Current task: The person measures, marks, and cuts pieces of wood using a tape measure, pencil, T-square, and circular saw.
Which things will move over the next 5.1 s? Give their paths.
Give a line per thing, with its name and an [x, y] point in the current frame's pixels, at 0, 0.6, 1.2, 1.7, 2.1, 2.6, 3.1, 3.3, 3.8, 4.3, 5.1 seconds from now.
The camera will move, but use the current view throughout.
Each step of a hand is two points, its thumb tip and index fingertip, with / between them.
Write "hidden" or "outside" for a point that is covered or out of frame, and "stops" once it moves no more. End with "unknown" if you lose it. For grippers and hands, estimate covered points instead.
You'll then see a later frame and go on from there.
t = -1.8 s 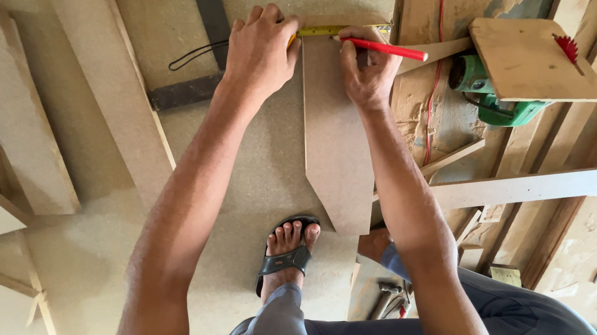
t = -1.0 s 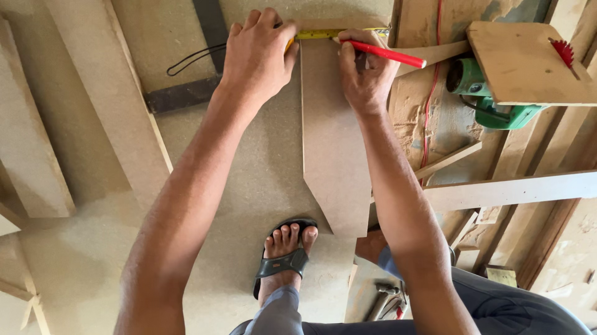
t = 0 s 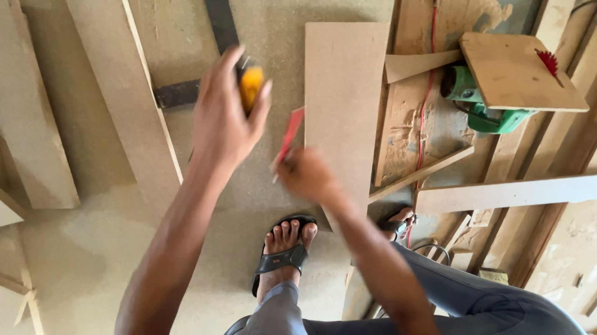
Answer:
yellow tape measure: [250, 84] [211, 209] [184, 296] stops
red pencil: [288, 141] [255, 207] stops
wide MDF board with angled corner: [342, 121] [348, 146] [326, 150] [352, 140] [373, 121] [371, 103] [397, 60] [395, 49] [399, 50] stops
short narrow MDF board: [30, 116] [30, 116] outside [267, 161] [313, 101] [325, 81] [358, 24] [363, 10] [377, 12] [416, 51] [416, 51]
left hand: [268, 82]/[237, 47] [195, 258]/[179, 242] [33, 167]/outside [279, 177]/[230, 143] [318, 125]/[296, 92] [326, 118]/[325, 89] [350, 60]/[352, 29] [351, 44]/[353, 12] [355, 35]/[359, 3] [275, 51]/[257, 17] [167, 175]/[150, 191]
right hand: [278, 164]/[283, 174] [314, 149]/[333, 122] [298, 132]/[320, 95] [313, 192]/[363, 150] [349, 164]/[397, 139] [354, 149]/[396, 122] [386, 98]/[418, 64] [387, 83]/[419, 52] [391, 73]/[424, 42] [394, 74]/[426, 42] [392, 64]/[426, 29]

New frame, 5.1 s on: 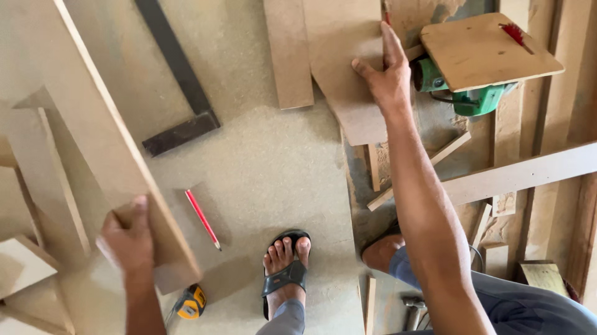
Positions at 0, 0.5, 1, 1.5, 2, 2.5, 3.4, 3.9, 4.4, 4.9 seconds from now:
wide MDF board with angled corner: [347, 48] [342, 44] [351, 54] [350, 66] [344, 71] [344, 74] [345, 76] [347, 79] [345, 81] [361, 88]
long MDF plank: [98, 140] [278, 102] [306, 96] [303, 101] [300, 107] [301, 108] [302, 111] [299, 111] [301, 112] [309, 110]
left hand: [145, 200]/[135, 216] [286, 148]/[281, 156] [316, 124]/[308, 132] [311, 117]/[305, 132] [308, 115]/[304, 132] [310, 115]/[299, 136] [308, 117]/[307, 128] [303, 113]/[302, 127] [305, 112]/[305, 117] [311, 111]/[309, 126]
right hand: [352, 62]/[382, 20] [354, 60]/[382, 16] [350, 60]/[380, 15] [349, 65]/[377, 23] [351, 70]/[372, 34] [351, 70]/[374, 38] [352, 70]/[374, 38] [353, 72]/[373, 40] [353, 76]/[376, 43] [347, 164]/[351, 157]

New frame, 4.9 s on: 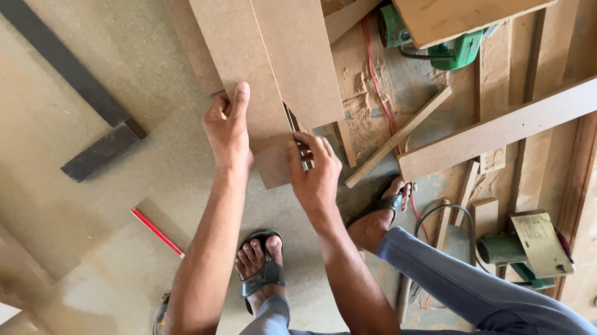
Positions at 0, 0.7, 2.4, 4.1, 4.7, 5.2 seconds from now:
green circular saw with wooden base: [452, 28] [452, 28] [452, 28] [360, 78] [351, 83] [344, 90]
long MDF plank: [245, 82] [247, 80] outside hidden outside outside
left hand: [243, 86]/[246, 102] [245, 83]/[245, 102] outside unknown
right hand: [292, 143]/[297, 134] [289, 142]/[295, 127] [283, 112]/[290, 114] [387, 94]/[385, 96] [353, 112]/[361, 115] [347, 117]/[353, 122]

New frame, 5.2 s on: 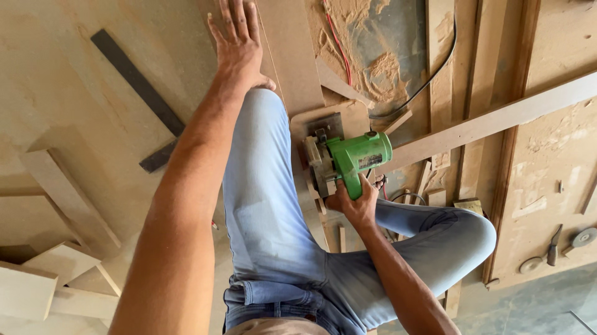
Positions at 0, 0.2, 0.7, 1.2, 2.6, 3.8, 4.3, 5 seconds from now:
green circular saw with wooden base: [342, 156] [341, 153] [336, 142] [335, 123] [314, 47] outside [359, 8] [410, 25]
long MDF plank: [257, 47] [257, 45] [250, 40] [246, 30] outside outside outside [229, 51]
left hand: [271, 91]/[246, 3] [271, 90]/[248, 4] [270, 89]/[251, 5] [276, 95]/[256, 12] [268, 101]/[258, 26] [264, 107]/[254, 31] [263, 101]/[248, 27] [252, 84]/outside
right hand: [340, 181]/[346, 183] [339, 178]/[345, 178] [333, 165]/[337, 166] [328, 144]/[332, 146] [309, 61]/[313, 72] outside [402, 23]/[392, 21] [408, 62]/[395, 57]

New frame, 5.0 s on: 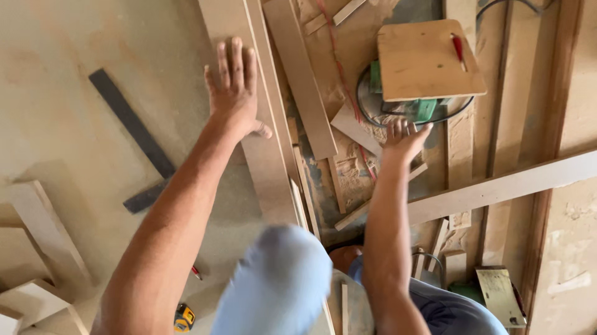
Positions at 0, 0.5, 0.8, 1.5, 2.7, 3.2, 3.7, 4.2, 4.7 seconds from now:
red pencil: [196, 273] [196, 273] [196, 273] [196, 273] [196, 273] [196, 273] [196, 273] [196, 273] [179, 201]
wide MDF board with angled corner: [268, 79] [268, 79] [268, 79] [268, 79] [220, 154] [210, 172] outside outside outside
short narrow MDF board: hidden hidden hidden [248, 121] [259, 218] [222, 233] outside outside outside
long MDF plank: [250, 107] [246, 131] [226, 175] [211, 171] [162, 165] [162, 165] [162, 165] [162, 165] [194, 134]
sawn MDF strip: [300, 79] [302, 104] [308, 133] [258, 157] [189, 169] [181, 188] outside outside outside
left hand: [270, 139]/[245, 51] [283, 142]/[219, 116] [252, 168]/[211, 135] [243, 175]/[191, 157] [256, 173]/[233, 152] [234, 188]/[227, 174] [94, 219]/[71, 211] [2, 179]/outside [177, 209]/[167, 210]
right hand: [427, 122]/[413, 116] [306, 139]/[338, 117] [316, 159]/[338, 148] [270, 160]/[303, 139] [249, 157]/[265, 148] [260, 165]/[267, 160] [176, 208]/[182, 173] [216, 180]/[220, 168] [199, 194]/[201, 167]

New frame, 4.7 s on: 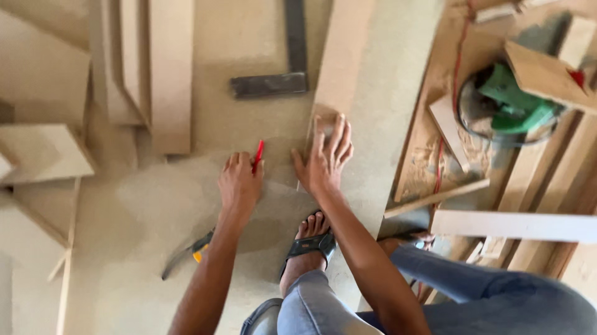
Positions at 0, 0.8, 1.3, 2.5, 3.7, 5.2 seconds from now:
yellow tape measure: [201, 249] [201, 249] [201, 249] [145, 305] outside hidden
red pencil: [258, 156] [298, 161] [295, 143] [138, 146] outside outside
black try square: [295, 51] [295, 51] [295, 51] [94, 132] outside outside
long MDF plank: [338, 79] [403, 90] [385, 93] hidden hidden hidden
left hand: [261, 162]/[249, 161] [300, 168]/[303, 168] [296, 155]/[305, 155] [163, 307]/[122, 302] outside [98, 163]/[79, 151]
right hand: [296, 149]/[318, 118] [372, 139]/[400, 136] [359, 165]/[384, 163] [157, 162]/[140, 133] outside [168, 167]/[161, 154]

